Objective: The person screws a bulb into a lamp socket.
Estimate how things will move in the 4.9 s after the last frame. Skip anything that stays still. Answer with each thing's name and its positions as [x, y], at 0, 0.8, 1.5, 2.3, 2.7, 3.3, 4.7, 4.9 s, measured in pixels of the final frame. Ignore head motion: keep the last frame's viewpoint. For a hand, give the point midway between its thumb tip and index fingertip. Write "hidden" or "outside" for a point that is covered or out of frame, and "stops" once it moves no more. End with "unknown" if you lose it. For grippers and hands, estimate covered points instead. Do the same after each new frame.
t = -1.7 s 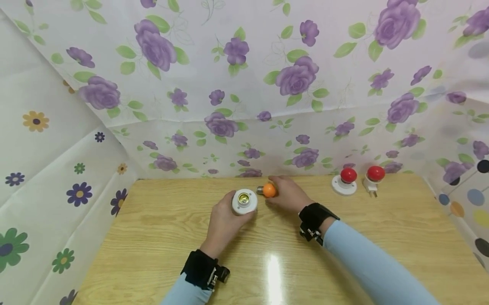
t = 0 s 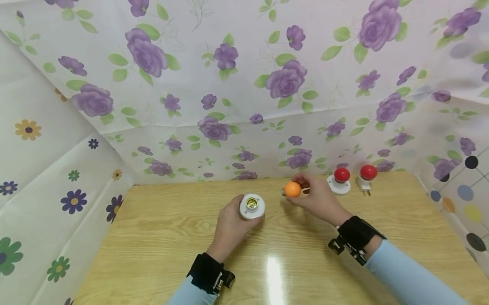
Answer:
white round lamp socket: [252, 206] [263, 206] [270, 209] stops
orange light bulb: [292, 190] [294, 188] [280, 196] [276, 201] stops
left hand: [251, 206] [262, 205] [271, 208] [276, 208] stops
right hand: [286, 189] [288, 187] [276, 195] [271, 201] stops

